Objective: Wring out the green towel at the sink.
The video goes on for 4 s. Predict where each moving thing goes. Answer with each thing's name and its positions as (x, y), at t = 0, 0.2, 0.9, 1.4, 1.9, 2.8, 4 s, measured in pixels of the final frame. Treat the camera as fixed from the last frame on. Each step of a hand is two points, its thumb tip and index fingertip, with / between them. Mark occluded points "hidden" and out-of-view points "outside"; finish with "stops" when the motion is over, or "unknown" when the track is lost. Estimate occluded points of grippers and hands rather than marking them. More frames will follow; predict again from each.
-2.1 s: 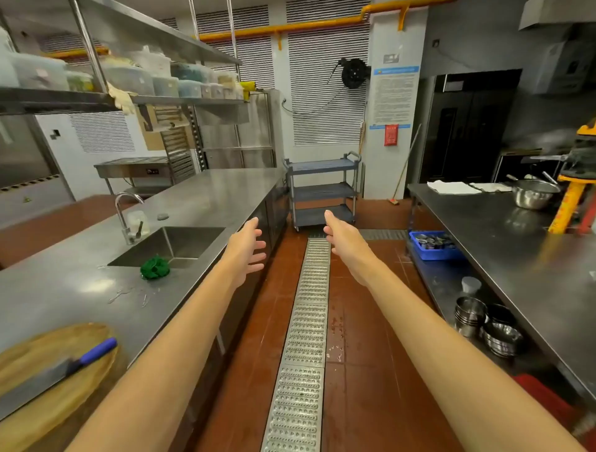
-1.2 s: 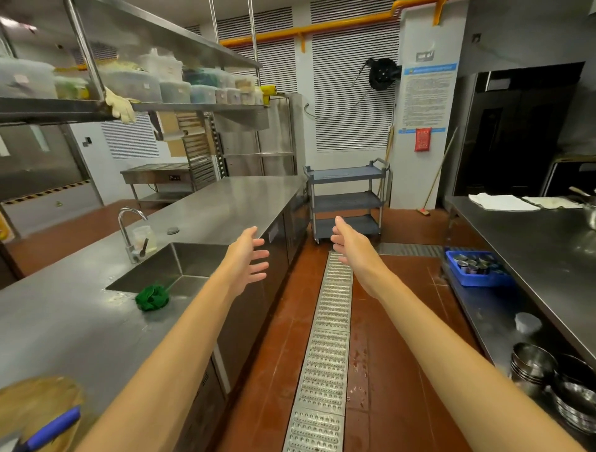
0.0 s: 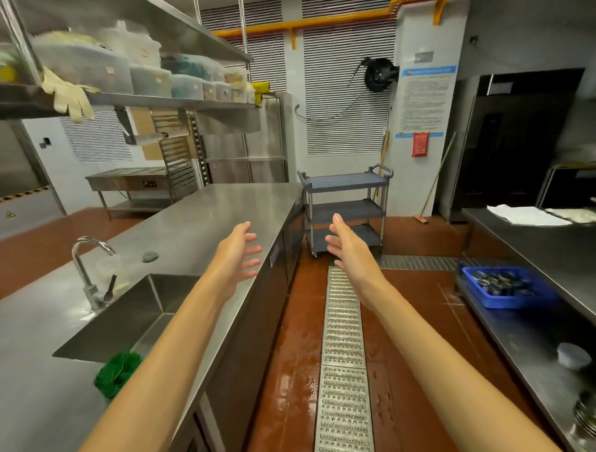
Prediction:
green towel: (117, 373) (117, 373) (117, 373) (117, 373) (117, 373) (117, 373) (118, 349)
left hand: (248, 225)/(259, 236) (243, 220)/(254, 231) (225, 191)/(233, 201) (177, 205)/(186, 214) (110, 224)/(119, 234) (67, 340)/(79, 348) (110, 363)/(106, 358)
right hand: (335, 215)/(329, 219) (318, 210)/(316, 212) (275, 179)/(274, 184) (220, 196)/(216, 201) (149, 210)/(143, 219) (104, 310)/(106, 318) (114, 322)/(109, 320)

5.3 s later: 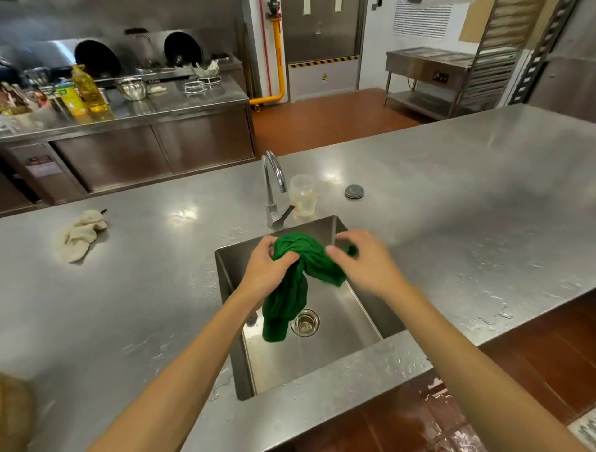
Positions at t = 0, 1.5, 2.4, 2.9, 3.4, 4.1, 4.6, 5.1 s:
green towel: (293, 278) (277, 235) (296, 224) (300, 244) (292, 245) (285, 228) (295, 217) (295, 228)
left hand: (297, 252)/(290, 247) (303, 215)/(308, 222) (317, 226)/(314, 227) (303, 220)/(310, 222) (294, 226)/(295, 226) (315, 218)/(313, 222) (309, 221)/(308, 213) (306, 236)/(309, 230)
right hand: (327, 249)/(335, 235) (307, 246)/(284, 222) (306, 259)/(303, 254) (302, 264)/(301, 258) (322, 268)/(320, 217) (313, 245)/(321, 236) (298, 262)/(302, 250) (290, 267)/(290, 258)

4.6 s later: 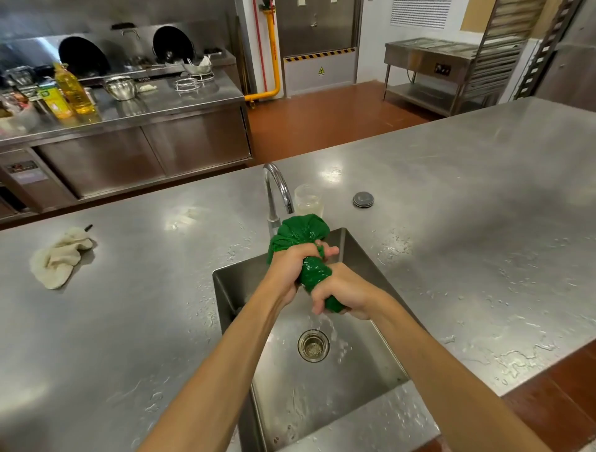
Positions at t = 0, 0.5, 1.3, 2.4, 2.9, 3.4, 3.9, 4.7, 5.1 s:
green towel: (305, 244) (303, 254) (315, 308) (289, 334) (285, 309) (286, 275) (293, 234) (287, 255) (283, 229)
left hand: (325, 256)/(324, 247) (322, 273)/(325, 266) (329, 301)/(286, 280) (305, 293)/(309, 279) (291, 284)/(261, 276) (296, 252)/(293, 257) (292, 249)/(292, 237) (297, 241)/(290, 245) (288, 240)/(282, 228)
right hand: (315, 312)/(319, 295) (304, 314)/(303, 299) (321, 248)/(319, 275) (336, 296)/(310, 263) (307, 278)/(306, 258) (292, 276)/(297, 252) (290, 289)/(289, 284) (307, 265)/(300, 234) (282, 264)/(298, 254)

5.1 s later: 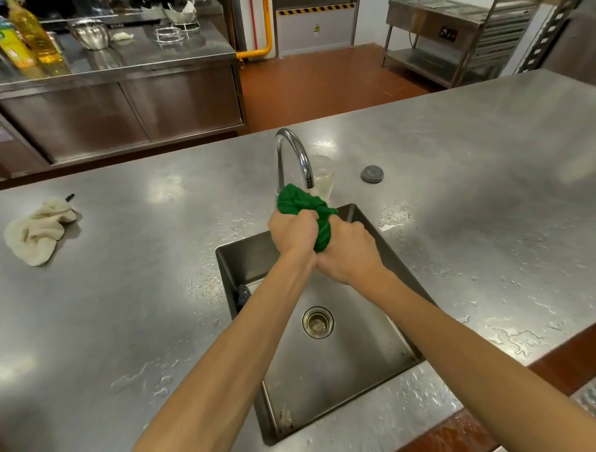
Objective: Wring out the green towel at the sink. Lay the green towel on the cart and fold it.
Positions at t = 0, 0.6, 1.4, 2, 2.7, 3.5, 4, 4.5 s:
green towel: (310, 208) (326, 226) (405, 245) outside outside outside outside outside
left hand: (316, 220)/(309, 206) (319, 223)/(319, 225) (415, 214)/(421, 218) outside outside outside outside outside
right hand: (309, 247)/(327, 236) (322, 286)/(332, 271) (405, 257)/(416, 243) outside outside outside outside outside

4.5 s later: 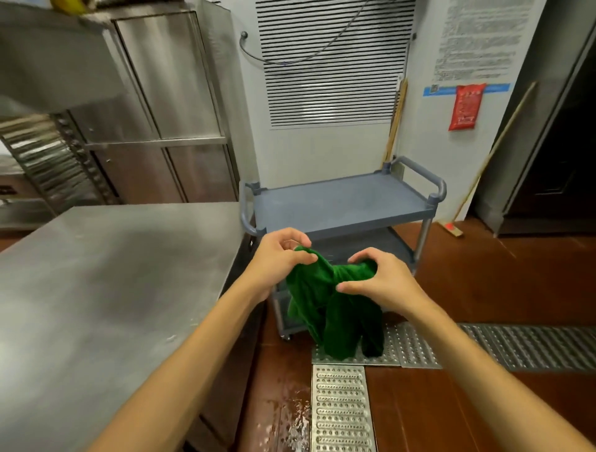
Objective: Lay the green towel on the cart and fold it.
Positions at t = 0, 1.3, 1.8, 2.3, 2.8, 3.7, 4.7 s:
green towel: (333, 306) (321, 196) (313, 198) (319, 177) (311, 162) (299, 179) (300, 188)
left hand: (316, 260)/(310, 249) (306, 158)/(308, 160) (287, 151)/(290, 151) (275, 145)/(277, 147) (295, 131)/(297, 134) (286, 144)/(289, 144) (279, 178)/(276, 177)
right hand: (337, 288)/(349, 264) (330, 186)/(352, 191) (357, 181)/(359, 182) (363, 156)/(355, 159) (321, 182)/(316, 182) (300, 183)/(301, 179) (300, 170)/(300, 171)

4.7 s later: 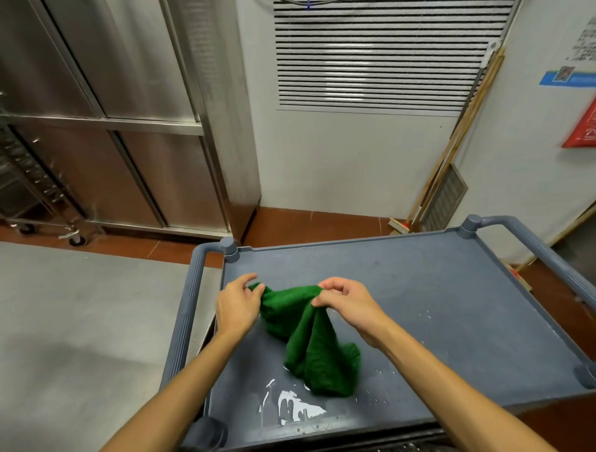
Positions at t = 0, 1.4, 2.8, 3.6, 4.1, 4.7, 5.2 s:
green towel: (307, 336) (325, 286) (344, 299) (314, 294) (287, 223) (285, 280) (284, 296)
left hand: (262, 283)/(257, 275) (264, 245)/(280, 229) (306, 302)/(284, 295) (246, 249)/(241, 244) (212, 190)/(226, 180) (240, 307)/(244, 302) (247, 342)/(247, 341)
right hand: (310, 305)/(312, 296) (357, 267)/(374, 260) (373, 257)/(364, 240) (366, 267)/(389, 255) (331, 182)/(351, 178) (323, 319)/(320, 311) (332, 340)/(322, 330)

